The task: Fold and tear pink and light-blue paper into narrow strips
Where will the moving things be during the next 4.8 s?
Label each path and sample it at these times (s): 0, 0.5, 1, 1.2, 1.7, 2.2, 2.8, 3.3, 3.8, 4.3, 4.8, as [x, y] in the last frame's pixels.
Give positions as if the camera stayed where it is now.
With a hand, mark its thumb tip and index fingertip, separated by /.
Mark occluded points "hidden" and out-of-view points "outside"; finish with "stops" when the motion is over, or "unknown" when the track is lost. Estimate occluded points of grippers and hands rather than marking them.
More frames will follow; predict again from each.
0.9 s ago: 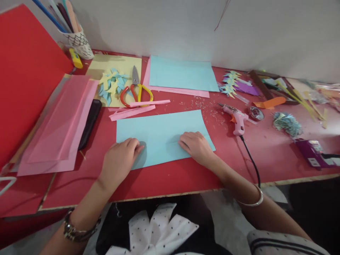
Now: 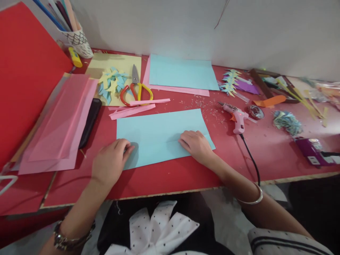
left hand: [131, 145]/[128, 149] [132, 149]/[143, 141] [171, 182]/[176, 155] [171, 187]/[175, 156] unknown
right hand: [179, 140]/[182, 145] [179, 140]/[181, 144] [181, 143]/[183, 142] [186, 140]/[188, 144] [186, 139]/[189, 144] [187, 138]/[189, 144] [187, 139]/[190, 144] [187, 138]/[189, 143] [186, 138]/[188, 143] [186, 139]/[187, 142] [193, 136]/[194, 140]

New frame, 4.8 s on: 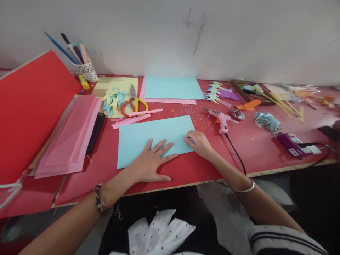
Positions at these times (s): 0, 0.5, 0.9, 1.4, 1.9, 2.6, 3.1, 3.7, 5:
light-blue paper sheet: [156, 137] [156, 137] [156, 138] [157, 138] [158, 139] [157, 135] [157, 135] [157, 135] [164, 149]
right hand: [184, 138]/[186, 142] [183, 138]/[185, 142] [183, 140]/[180, 137] [182, 170]/[177, 154] [208, 156]/[201, 149] [169, 157]/[165, 147] [170, 154]/[165, 148] [172, 157]/[167, 146] [182, 140]/[182, 148]

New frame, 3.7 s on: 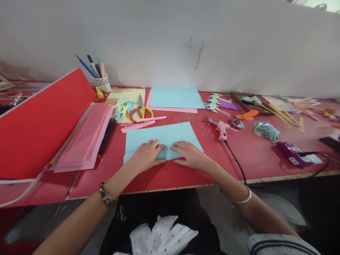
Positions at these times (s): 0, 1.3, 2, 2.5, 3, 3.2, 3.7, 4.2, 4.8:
light-blue paper sheet: [161, 140] [167, 150] [162, 148] [163, 159] [173, 147] [167, 148] [170, 159] [151, 149] [155, 158]
left hand: [163, 161]/[163, 148] [166, 148]/[159, 153] [155, 141]/[152, 148] [158, 147]/[150, 155] [108, 120]/[106, 134] [166, 143]/[160, 141] [167, 144]/[161, 151] [150, 135]/[146, 145] [169, 139]/[162, 144]
right hand: [174, 161]/[170, 150] [183, 143]/[183, 150] [184, 142]/[181, 143] [176, 153]/[182, 159] [204, 141]/[207, 148] [194, 142]/[195, 146] [182, 142]/[184, 151] [221, 125]/[215, 127] [172, 142]/[184, 151]

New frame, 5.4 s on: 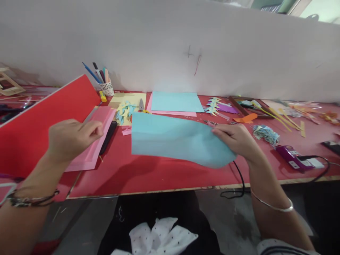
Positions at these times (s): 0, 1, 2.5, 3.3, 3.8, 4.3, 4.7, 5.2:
light-blue paper sheet: [178, 140] [164, 149] [163, 143] stops
left hand: [93, 122]/[94, 135] [152, 161]/[151, 159] [152, 159]/[144, 164] [149, 160]/[142, 166] [147, 158]/[140, 165] [142, 158]/[134, 165] [134, 159]/[134, 163] [175, 179]/[178, 162]
right hand: [209, 130]/[215, 141] [178, 163]/[175, 157] [177, 156]/[180, 160] stops

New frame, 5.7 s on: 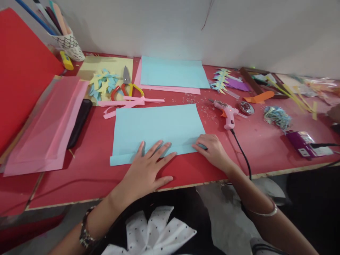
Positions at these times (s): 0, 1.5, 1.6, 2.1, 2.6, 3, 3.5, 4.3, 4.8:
left hand: [172, 176]/[176, 154] [128, 180]/[130, 153] [142, 179]/[146, 155] [177, 175]/[176, 152] [173, 176]/[174, 152] [171, 179]/[172, 154] [172, 183]/[172, 155] [128, 187]/[134, 160] [142, 167]/[143, 150]
right hand: [193, 143]/[198, 150] [193, 142]/[198, 148] [194, 142]/[197, 148] [196, 142]/[200, 147] [201, 141]/[204, 147] [202, 140]/[205, 148] [175, 171]/[169, 154] [203, 165]/[200, 146] [179, 159]/[173, 150]

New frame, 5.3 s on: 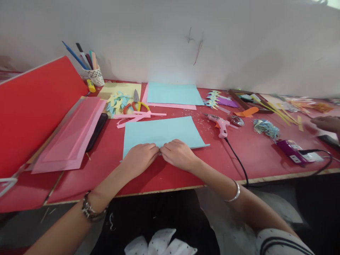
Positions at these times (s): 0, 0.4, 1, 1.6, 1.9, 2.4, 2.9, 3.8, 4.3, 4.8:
light-blue paper sheet: [160, 135] [160, 136] [161, 136] [161, 137] [156, 139] [162, 140] [164, 144] [168, 144] [164, 142] [165, 142]
left hand: [156, 151]/[153, 157] [153, 151]/[150, 156] [152, 150]/[148, 157] [153, 151]/[149, 158] [148, 152]/[142, 161] [163, 154]/[161, 156] [149, 155]/[147, 161] [131, 154]/[134, 154] [153, 187]/[156, 159] [129, 193]/[128, 162]
right hand: [163, 152]/[164, 154] [171, 148]/[172, 153] [195, 144]/[197, 149] [204, 144]/[205, 149] [210, 142]/[207, 147] [169, 156]/[168, 156] [172, 158]/[178, 163] [177, 157]/[182, 162] [175, 155]/[175, 155] [213, 151]/[207, 150]

